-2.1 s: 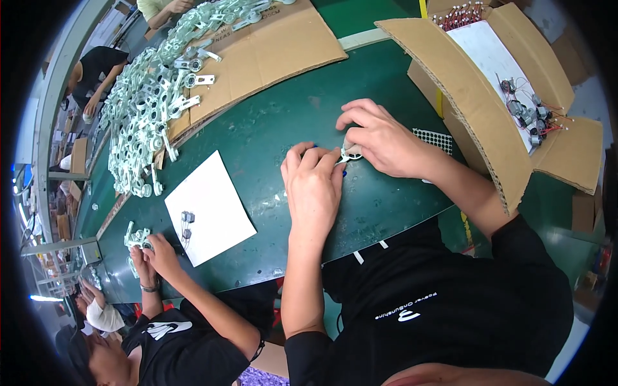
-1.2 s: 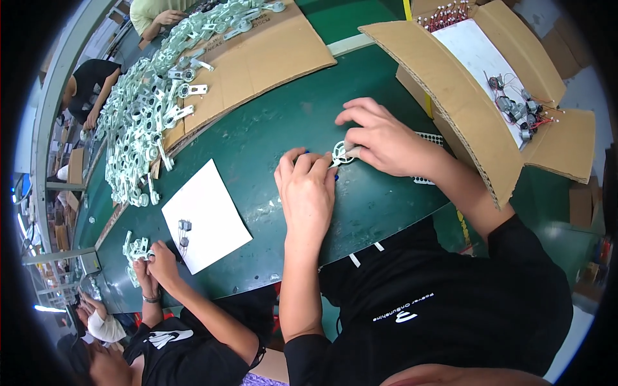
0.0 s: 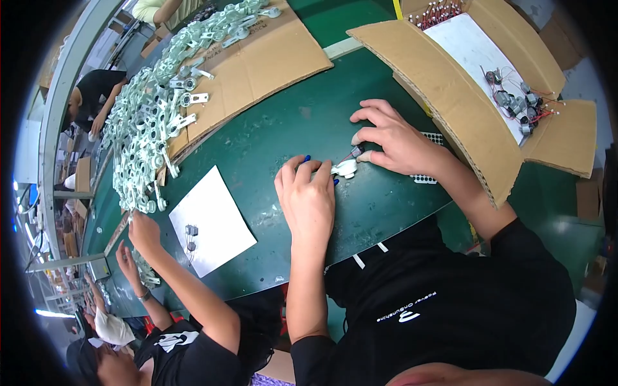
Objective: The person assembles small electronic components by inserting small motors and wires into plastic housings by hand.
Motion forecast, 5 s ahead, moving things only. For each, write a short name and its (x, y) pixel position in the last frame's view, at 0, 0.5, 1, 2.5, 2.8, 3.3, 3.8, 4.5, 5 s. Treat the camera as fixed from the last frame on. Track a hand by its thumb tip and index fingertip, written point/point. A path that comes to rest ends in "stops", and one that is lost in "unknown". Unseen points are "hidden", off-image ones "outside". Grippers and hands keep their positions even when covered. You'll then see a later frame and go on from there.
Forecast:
pale green plastic housing: (342, 169) (335, 176) (342, 186) (334, 202) (342, 204) (380, 198) (352, 222) (349, 210) (199, 159)
small wired motor: (357, 152) (356, 167) hidden hidden hidden hidden hidden hidden hidden
left hand: (330, 177)/(329, 163) (317, 189)/(322, 166) (340, 201)/(335, 175) (323, 225)/(309, 216) (333, 220)/(322, 206) (375, 217)/(371, 198) (341, 239)/(331, 218) (340, 232)/(338, 220) (206, 190)/(177, 188)
right hand: (368, 157)/(363, 141) (362, 174)/(363, 159) (363, 176)/(362, 166) (340, 178)/(336, 181) (350, 180)/(344, 188) (382, 188)/(376, 196) (360, 209)/(350, 216) (357, 212)/(357, 201) (362, 199)/(363, 185)

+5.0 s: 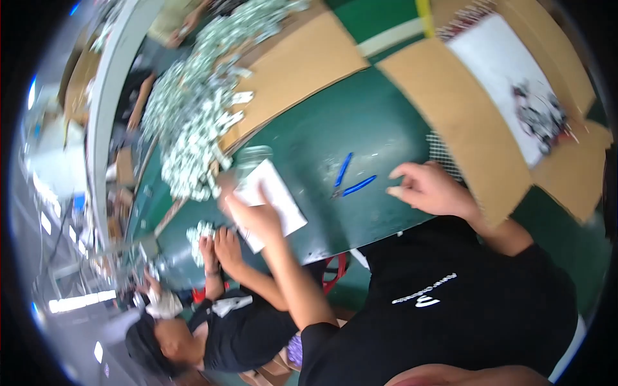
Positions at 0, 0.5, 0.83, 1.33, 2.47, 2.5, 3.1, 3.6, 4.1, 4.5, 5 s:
small bunch of wired motors: hidden hidden hidden hidden hidden hidden (550, 53) (518, 75) hidden hidden hidden
left hand: (259, 183)/(233, 184) (337, 107)/(325, 75) (440, 92)/(457, 74) (441, 122)/(443, 109) (449, 156)/(450, 136) (449, 157)/(450, 137) (446, 175)/(447, 159) (445, 191)/(446, 177) stops
right hand: (394, 191)/(396, 178) (403, 204)/(405, 188) (519, 242)/(519, 228) (572, 104)/(579, 97) (567, 121)/(564, 104) (569, 121)/(565, 104) (561, 83)/(563, 76) (530, 72)/(532, 61) (534, 84)/(532, 67) (534, 93)/(528, 65) (531, 99)/(532, 72)

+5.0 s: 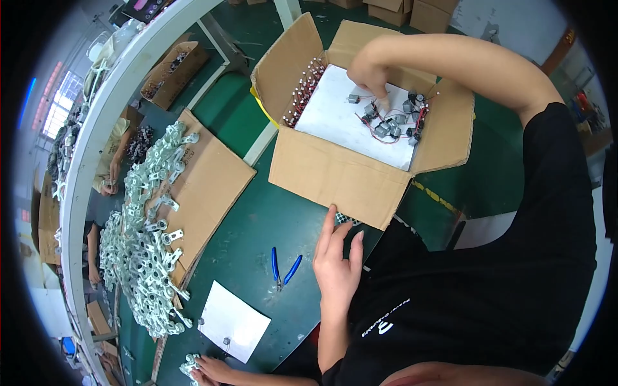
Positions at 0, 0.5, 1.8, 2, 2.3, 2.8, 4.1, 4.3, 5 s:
small bunch of wired motors: hidden (370, 110) (239, 202) (245, 218) (250, 227) stops
bunch of wired motors: (388, 126) (388, 126) (388, 126) (388, 126) (388, 126) (388, 126) (335, 104) (334, 101) (343, 97)
left hand: (360, 233)/(350, 224) (363, 234)/(352, 224) (333, 287)/(320, 281) (325, 296)/(313, 292) (321, 292)/(310, 287) (328, 275)/(318, 268) (331, 273)/(320, 266) (329, 273)/(318, 266) (340, 268)/(330, 261)
right hand: (390, 111)/(382, 89) (390, 102)/(381, 89) (243, 173)/(239, 169) (247, 197)/(242, 198) (249, 200)/(235, 189) (350, 88)/(350, 80) (338, 74)/(332, 69) (339, 65)/(335, 59) (356, 84)/(359, 75)

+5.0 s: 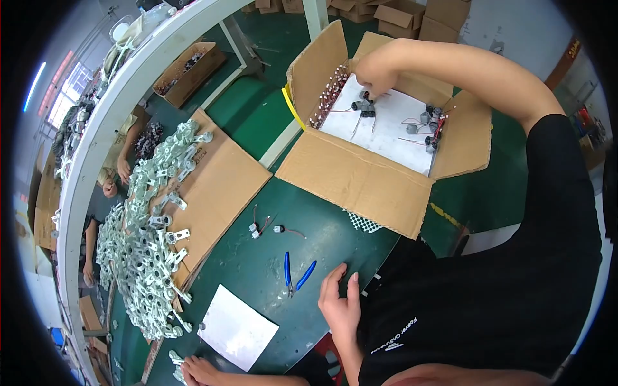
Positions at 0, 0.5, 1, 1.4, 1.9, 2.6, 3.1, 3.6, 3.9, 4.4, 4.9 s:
bunch of wired motors: (364, 105) (365, 101) (373, 103) (365, 107) (366, 111) (360, 109) (356, 110) (366, 107) (367, 112) (280, 143) (274, 219)
left hand: (355, 274)/(345, 267) (349, 276)/(338, 269) (341, 281)/(331, 273) (344, 281)/(333, 274) (351, 282)/(336, 274) (354, 280)/(338, 272) (351, 282)/(336, 273) (356, 280)/(339, 272) (367, 281)/(349, 271) (355, 307)/(340, 298) (345, 311)/(332, 302)
right hand: (377, 94)/(379, 85) (382, 101)/(384, 91) (375, 63)/(373, 59) (369, 99)/(371, 97) (386, 106)/(379, 77) (370, 114)/(366, 94) (364, 103)/(362, 100) (366, 103)/(368, 99) (372, 91)/(373, 85) (285, 99)/(280, 93) (283, 203)/(276, 202)

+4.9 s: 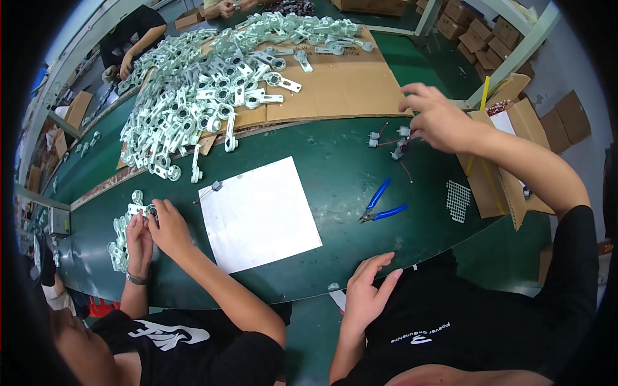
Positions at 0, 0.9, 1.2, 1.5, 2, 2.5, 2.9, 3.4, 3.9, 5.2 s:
bunch of wired motors: (403, 143) (388, 148) (388, 148) (388, 148) (388, 148) (388, 148) (388, 148) (388, 148) (388, 148) hidden
tangled bunch of wired motors: (526, 179) (526, 179) (526, 179) (520, 185) (516, 190) (517, 186) (518, 185) (513, 177) (525, 144) (392, 149)
left hand: (400, 270)/(392, 253) (419, 257)/(416, 244) (434, 250)/(430, 238) (430, 241)/(424, 231) (433, 241)/(429, 235) (438, 243)/(433, 238) (436, 243)/(432, 236) (431, 243)/(430, 231) (427, 252)/(424, 240) (384, 289)/(377, 280)
right hand: (422, 137)/(419, 132) (552, 102)/(554, 95) (549, 131)/(553, 125) (540, 142)/(545, 135) (531, 156)/(535, 149) (534, 177)/(539, 167) (532, 180)/(537, 171) (527, 176)/(530, 169) (541, 156)/(545, 151) (402, 133)/(397, 124)

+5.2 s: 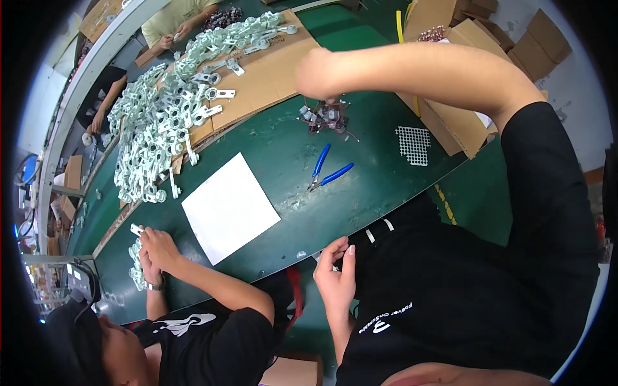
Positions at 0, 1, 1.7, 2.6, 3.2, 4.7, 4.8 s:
tangled bunch of wired motors: (327, 114) (312, 117) (326, 108) (336, 101) stops
pale green plastic housing: hidden hidden hidden hidden hidden (345, 171) (364, 182)
left hand: (353, 247)/(346, 239) (382, 254)/(370, 241) (446, 133)/(459, 106) (430, 141)/(433, 115) (269, 110)/(254, 104) (326, 172)/(319, 161) (347, 184)/(343, 173)
right hand: (333, 96)/(327, 89) (312, 106)/(319, 107) (327, 107)/(327, 110) (335, 82)/(321, 58) (413, 119)/(407, 99) (401, 149)/(400, 131) (399, 155)/(397, 136)

